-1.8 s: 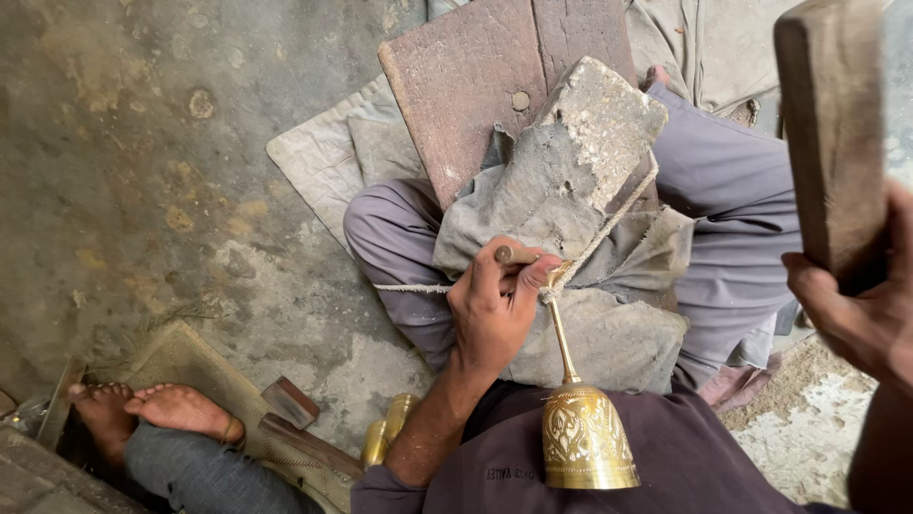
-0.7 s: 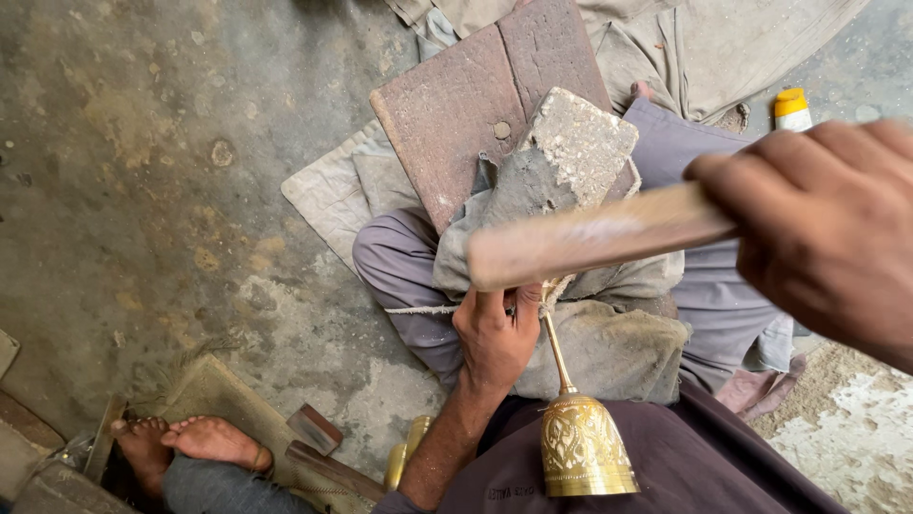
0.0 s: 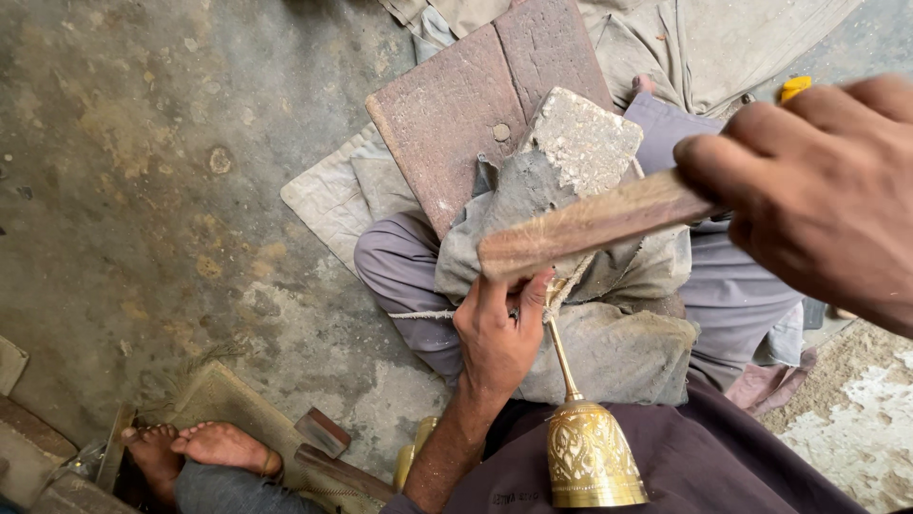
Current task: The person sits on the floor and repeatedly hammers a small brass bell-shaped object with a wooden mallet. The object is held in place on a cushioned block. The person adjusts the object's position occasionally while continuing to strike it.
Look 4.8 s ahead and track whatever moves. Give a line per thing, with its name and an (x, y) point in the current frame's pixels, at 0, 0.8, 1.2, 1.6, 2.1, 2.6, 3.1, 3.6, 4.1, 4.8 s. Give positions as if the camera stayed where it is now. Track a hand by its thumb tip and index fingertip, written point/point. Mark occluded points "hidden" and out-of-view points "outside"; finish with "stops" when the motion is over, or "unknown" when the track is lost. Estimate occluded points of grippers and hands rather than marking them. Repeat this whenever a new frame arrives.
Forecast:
wooden mallet stick: (642, 207) (616, 186) (606, 197) (596, 207) (608, 223) (571, 504) (676, 508) (793, 251) (836, 288) (886, 235)
small metal chisel: (515, 291) (494, 279) (487, 269) (474, 265) (477, 266) (483, 435) (514, 433) (606, 297) (638, 298) (655, 294)
engraved brass goblet: (582, 421) (582, 421) (582, 421) (582, 421) (582, 421) (566, 418) (568, 423) (558, 426) stops
left hand: (547, 276)/(525, 256) (525, 266)/(503, 263) (516, 266)/(498, 259) (501, 269)/(481, 253) (497, 276)/(480, 263) (503, 469)/(500, 432) (539, 465)/(520, 437) (625, 317)/(609, 279) (645, 316)/(639, 278) (665, 315)/(655, 275)
right hand: (752, 190)/(717, 166) (712, 167)/(680, 132) (699, 174)/(687, 155) (696, 212)/(664, 175) (691, 239)/(671, 198) outside/(627, 467) outside/(670, 490) (813, 338)/(836, 260) outside (897, 276)/outside

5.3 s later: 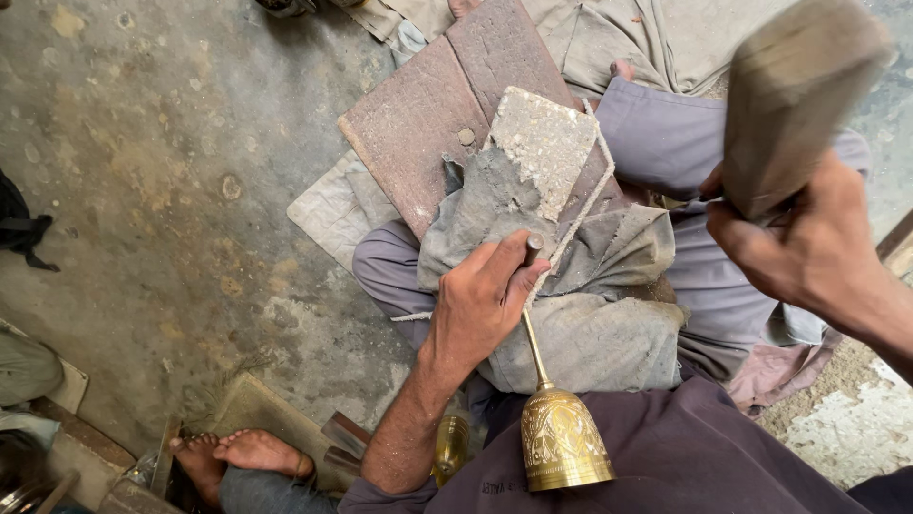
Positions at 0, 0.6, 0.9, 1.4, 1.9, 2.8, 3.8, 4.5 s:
wooden mallet stick: (792, 114) (644, 193) (637, 186) (652, 141) (588, 204) (543, 227) (507, 240) (511, 208)
small metal chisel: (532, 253) (507, 247) (495, 248) (476, 245) (465, 243) (407, 271) hidden (402, 261)
left hand: (545, 269)/(529, 232) (518, 266)/(505, 231) (506, 269)/(492, 236) (486, 268)/(472, 233) (473, 264)/(462, 228) (429, 272)/(407, 261) (430, 277)/(413, 258) (421, 270)/(405, 252)
right hand: (719, 218)/(726, 185) (720, 205)/(700, 163) (685, 215)/(668, 163) (638, 219)/(640, 172) (652, 215)/(631, 179) (610, 220)/(572, 175) (582, 231)/(542, 183) (541, 229)/(524, 180)

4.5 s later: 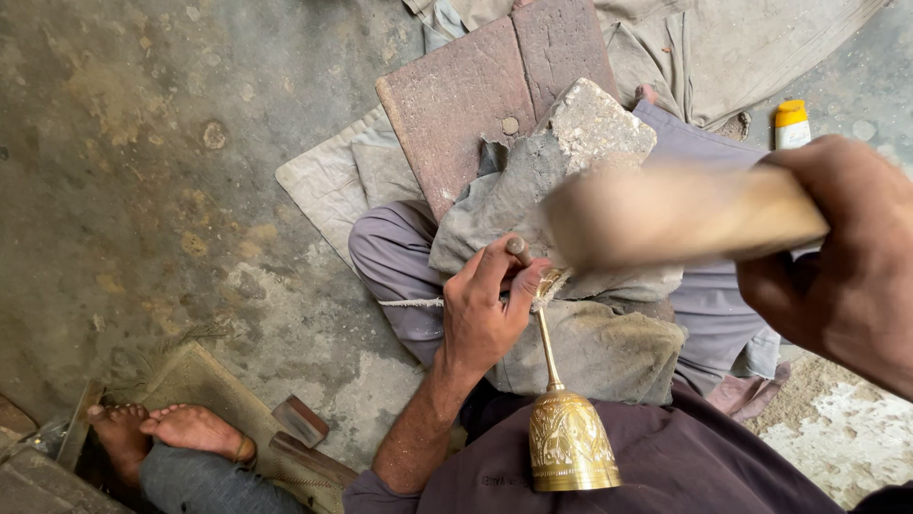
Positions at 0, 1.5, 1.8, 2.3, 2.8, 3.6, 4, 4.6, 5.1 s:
wooden mallet stick: (706, 214) (639, 235) (642, 242) (648, 254) (533, 302) (528, 300) (540, 251) (507, 232) (537, 279)
small metal chisel: (521, 253) (481, 273) (488, 263) (451, 268) (456, 271) (465, 274) hidden hidden hidden
left hand: (545, 266)/(523, 243) (515, 273)/(502, 241) (507, 272)/(500, 234) (478, 275)/(462, 255) (476, 294)/(463, 276) (493, 274)/(473, 264) (498, 277)/(488, 254) (496, 262)/(481, 248) (476, 301)/(470, 290)
right hand: (740, 243)/(745, 185) (725, 248)/(702, 193) (737, 266)/(719, 208) (731, 262)/(708, 207) (610, 265)/(581, 200) (620, 270)/(609, 222) (627, 243)/(625, 189) (606, 214)/(598, 166) (624, 291)/(624, 222)

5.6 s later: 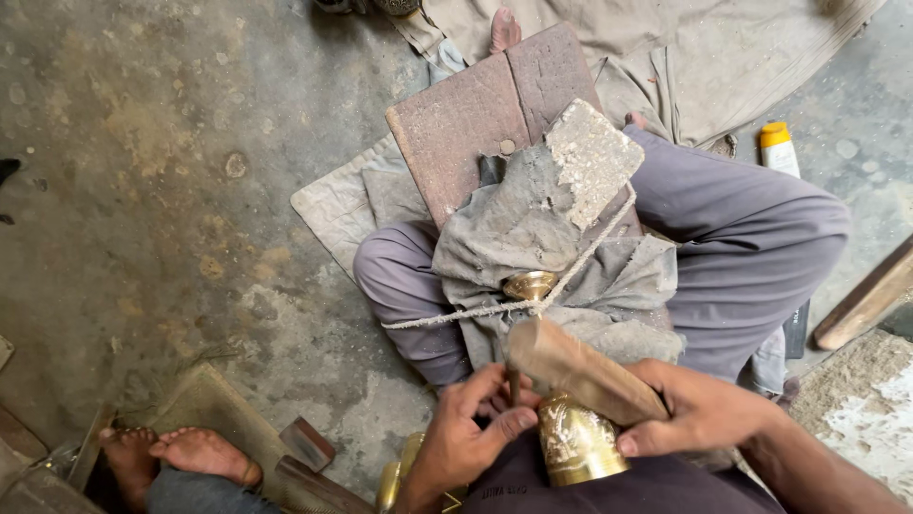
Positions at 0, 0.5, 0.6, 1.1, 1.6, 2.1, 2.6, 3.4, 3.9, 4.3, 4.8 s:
wooden mallet stick: (596, 380) (746, 256) (770, 229) (795, 242) (755, 257) (747, 218) (777, 245) (784, 197) (743, 207) (794, 162) (753, 170)
small metal chisel: (514, 385) (546, 252) (586, 249) (639, 241) (627, 241) (594, 259) (605, 257) (607, 232) (593, 239) (592, 225) (580, 225)
left hand: (532, 413)/(528, 386) (569, 266)/(555, 241) (596, 270)/(590, 236) (631, 270)/(640, 230) (612, 264)/(618, 229) (606, 264)/(596, 239) (619, 259)/(613, 231) (623, 243)/(611, 211) (617, 240)/(603, 211) (612, 238)/(594, 209) (596, 239)/(583, 211)
right hand: (622, 446)/(592, 395) (717, 324)/(741, 266) (743, 305)/(770, 253) (796, 275)/(810, 232) (772, 274)/(775, 241) (800, 279)/(812, 181) (850, 250)/(860, 185) (816, 228)/(835, 145) (830, 217)/(824, 148) (835, 218)/(817, 156) (797, 224)/(807, 156)

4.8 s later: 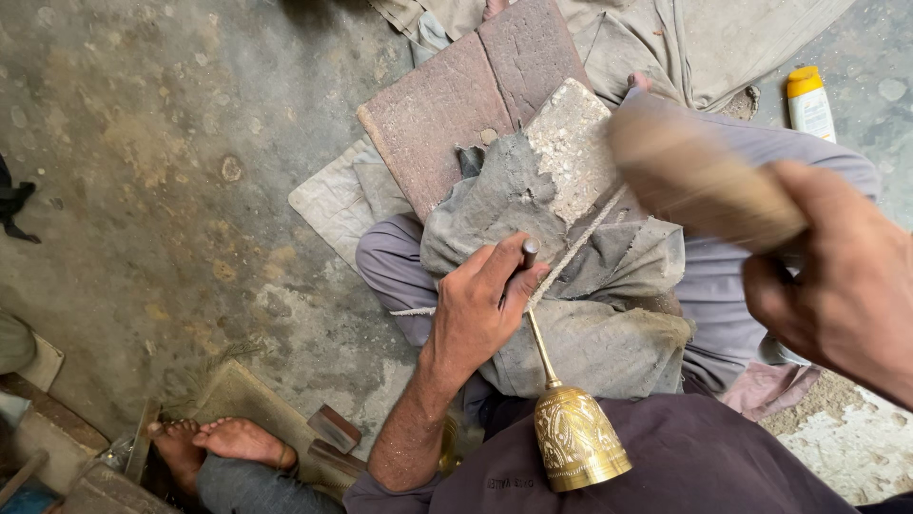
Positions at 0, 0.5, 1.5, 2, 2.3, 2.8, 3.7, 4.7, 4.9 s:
wooden mallet stick: (713, 186) (663, 245) (617, 265) (595, 266) (608, 240) (589, 233) (561, 225) (494, 246) (497, 246)
small metal chisel: (528, 256) (517, 259) (477, 296) (468, 311) (464, 306) (456, 305) (412, 292) (405, 306) (412, 297)
left hand: (545, 270)/(531, 239) (530, 275)/(520, 239) (492, 291)/(475, 268) (496, 287)/(477, 268) (493, 283)/(474, 266) (488, 280)/(470, 261) (438, 294)/(425, 281) (429, 300)/(414, 273) (428, 302)/(421, 281)
right hand: (763, 246)/(770, 172) (752, 271)/(725, 209) (682, 267)/(663, 202) (705, 265)/(653, 205) (693, 244)/(653, 203) (678, 224)/(634, 170) (659, 235)/(604, 174) (573, 243)/(521, 194) (593, 252)/(533, 193)

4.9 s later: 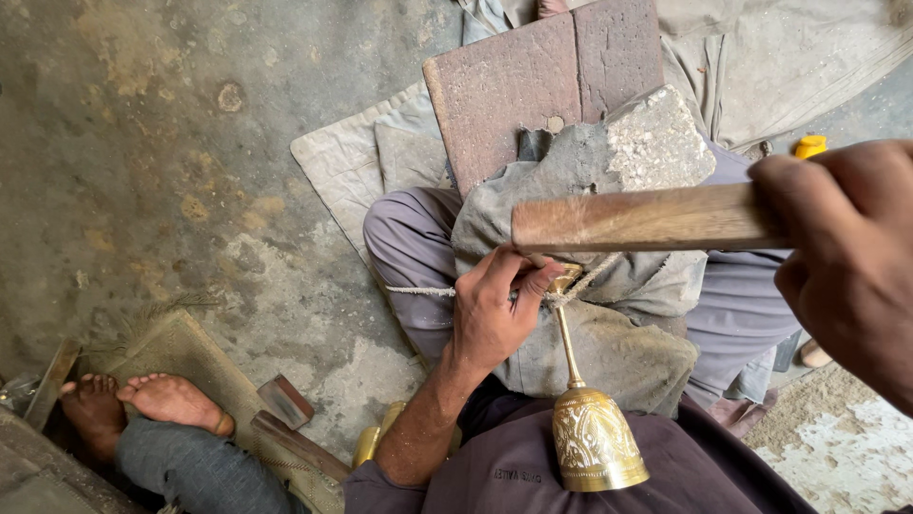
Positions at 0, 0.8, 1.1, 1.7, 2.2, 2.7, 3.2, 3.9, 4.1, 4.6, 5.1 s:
wooden mallet stick: (678, 218) (683, 234) (684, 270) (690, 260) (648, 412) (681, 421) (792, 283) (899, 229) (899, 203) (900, 230) outside
small metal chisel: (531, 261) (517, 267) (514, 267) (525, 289) (513, 354) (535, 413) (611, 296) (644, 270) (641, 262) (638, 263) (636, 271)
left hand: (553, 270)/(542, 246) (546, 266)/(535, 239) (541, 265)/(530, 242) (554, 275)/(544, 251) (531, 379)/(518, 359) (556, 441)/(545, 420) (621, 314)/(612, 275) (659, 289)/(645, 249) (658, 287)/(642, 245) (655, 285)/(638, 246) (651, 291)/(636, 250)
right hand: (809, 241)/(771, 164) (779, 265)/(772, 202) (804, 280)/(790, 214) (810, 282)/(806, 223) (653, 485)/(667, 418) (689, 503)/(667, 462) (799, 337)/(827, 287) outside (897, 268)/outside (905, 265)/outside (879, 287)/outside

